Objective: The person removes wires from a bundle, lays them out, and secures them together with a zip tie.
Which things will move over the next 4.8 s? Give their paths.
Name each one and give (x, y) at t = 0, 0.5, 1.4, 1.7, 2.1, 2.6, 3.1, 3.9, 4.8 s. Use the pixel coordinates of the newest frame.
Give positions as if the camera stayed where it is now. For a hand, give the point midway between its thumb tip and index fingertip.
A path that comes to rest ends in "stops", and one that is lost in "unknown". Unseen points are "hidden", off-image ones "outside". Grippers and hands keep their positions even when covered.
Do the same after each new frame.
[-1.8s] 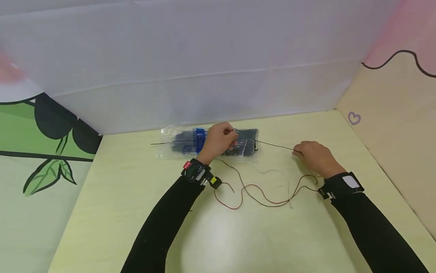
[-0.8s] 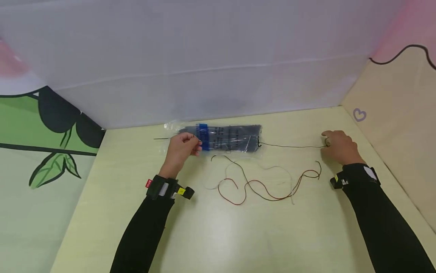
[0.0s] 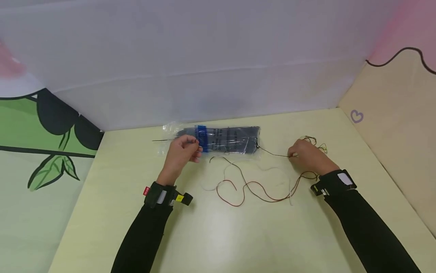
dark green wire: (260, 148) (259, 147) (255, 170) (259, 165) (261, 167) (263, 171) (259, 176) (254, 185) (254, 186)
black wire: (262, 199) (262, 199) (262, 199) (262, 199) (263, 200) (267, 195) (260, 189) (245, 186) (241, 187)
white wire: (267, 168) (267, 168) (267, 168) (267, 168) (272, 174) (274, 179) hidden hidden hidden
left hand: (192, 143) (177, 144) (182, 176) (192, 165) (236, 180) (246, 178) (224, 184) (206, 186) (204, 184)
right hand: (283, 157) (302, 151) (315, 175) (313, 169) (272, 189) (282, 196) (289, 186) (292, 182) (285, 184)

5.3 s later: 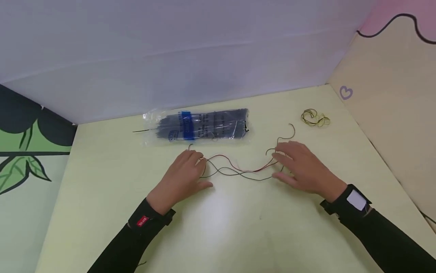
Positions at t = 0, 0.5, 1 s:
yellow wire: (322, 121) (313, 118) (278, 117)
dark brown wire: (310, 117) (309, 117) (278, 122)
left hand: (201, 174) (198, 166) (233, 128)
right hand: (270, 162) (312, 126) (279, 119)

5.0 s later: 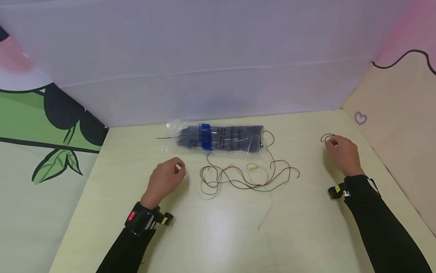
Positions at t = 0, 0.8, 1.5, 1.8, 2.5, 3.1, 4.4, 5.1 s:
white wire: (271, 197) (271, 197) (271, 197) (271, 197) (271, 197) (263, 213) (216, 222) (219, 226)
yellow wire: (251, 168) (251, 168) (251, 168) (251, 168) (251, 168) (255, 168) (250, 186) (252, 188)
dark brown wire: (328, 139) (264, 142) (253, 148) (250, 162) (253, 184) (244, 182) (245, 185) (247, 186)
left hand: (178, 168) (249, 146) (209, 150) (190, 167) (191, 184) (195, 182) (218, 179) (211, 187)
right hand: (320, 144) (261, 145) (280, 152) (294, 164) (301, 177) (256, 187) (265, 187) (268, 193)

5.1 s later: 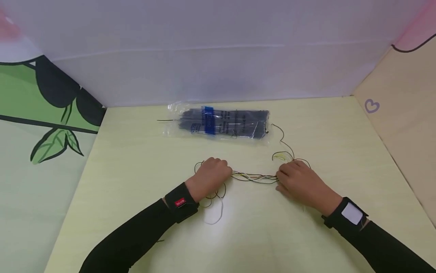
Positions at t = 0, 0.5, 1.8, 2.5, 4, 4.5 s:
red wire: (253, 177) (255, 183) (251, 184) (251, 183) (249, 185) (249, 186)
black wire: (247, 179) (250, 188) (248, 189) stops
white wire: (221, 212) (226, 211) (229, 212) (228, 212) (235, 208) (236, 209)
dark brown wire: (252, 175) (253, 182) (250, 181) (249, 180) (247, 183) (247, 184)
black zip tie: hidden hidden hidden (278, 143) (297, 195) (269, 199)
left hand: (214, 174) (218, 176) (220, 173) (227, 172) (217, 176) (217, 178)
right hand: (272, 182) (266, 145) (266, 136) (293, 157) (308, 199) (286, 212)

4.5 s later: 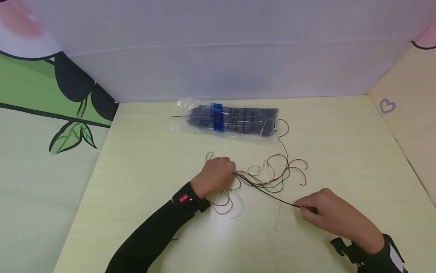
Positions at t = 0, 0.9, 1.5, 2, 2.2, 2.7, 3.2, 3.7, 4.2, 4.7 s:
dark green wire: (259, 186) (256, 185) (256, 185) (245, 184) (243, 183) (244, 181) (246, 179) (248, 180) (247, 182) (256, 184)
red wire: (256, 184) (251, 183) (251, 183) (237, 185) (236, 184) (237, 182) (239, 181) (241, 183) (241, 184) (245, 182)
black wire: (252, 184) (248, 183) (248, 183) (241, 182) (240, 181) (241, 178) (242, 177) (244, 178) (245, 178) (258, 188)
white wire: (242, 206) (243, 208) (243, 208) (246, 211) (249, 213) (250, 210) (252, 210) (254, 210) (256, 212) (257, 212)
yellow wire: (257, 177) (252, 177) (252, 177) (241, 193) (240, 194) (240, 193) (241, 192) stops
dark brown wire: (254, 181) (250, 180) (250, 180) (244, 177) (242, 176) (243, 174) (245, 173) (247, 174) (248, 176) (254, 179)
black zip tie: (276, 198) (254, 189) (250, 184) (242, 185) (245, 184) (246, 184) (249, 184) (249, 185) (251, 186) (261, 180)
left hand: (224, 175) (217, 164) (225, 149) (238, 152) (240, 154) (243, 153) (246, 157) (245, 155) (248, 160) (250, 160)
right hand: (293, 211) (264, 201) (251, 197) (244, 178) (244, 171) (247, 163) (249, 165) (249, 166) (248, 167) (256, 157)

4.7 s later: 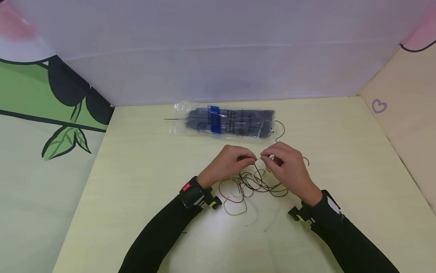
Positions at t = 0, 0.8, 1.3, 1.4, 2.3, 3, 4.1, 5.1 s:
dark green wire: (255, 184) (258, 185) (260, 182) (260, 182) (261, 181) (258, 180) (264, 181) (263, 181)
red wire: (245, 183) (248, 182) (252, 180) (252, 179) (253, 176) (250, 175) (258, 175) (257, 177)
black wire: (259, 189) (263, 190) (265, 187) (265, 187) (266, 186) (262, 187) (268, 186) (267, 184)
white wire: (257, 213) (259, 214) (260, 213) (260, 212) (261, 211) (262, 211) (266, 208) (263, 211)
dark brown wire: (253, 180) (255, 180) (258, 177) (258, 177) (259, 176) (256, 175) (263, 177) (261, 177)
black zip tie: (260, 180) (256, 171) (259, 159) (261, 158) (271, 152) (269, 150) (278, 149) (281, 144)
left hand: (249, 161) (248, 163) (248, 163) (248, 163) (248, 164) (242, 164) (251, 170) (241, 176)
right hand: (255, 158) (268, 155) (283, 146) (283, 146) (274, 146) (263, 166) (270, 151) (275, 143)

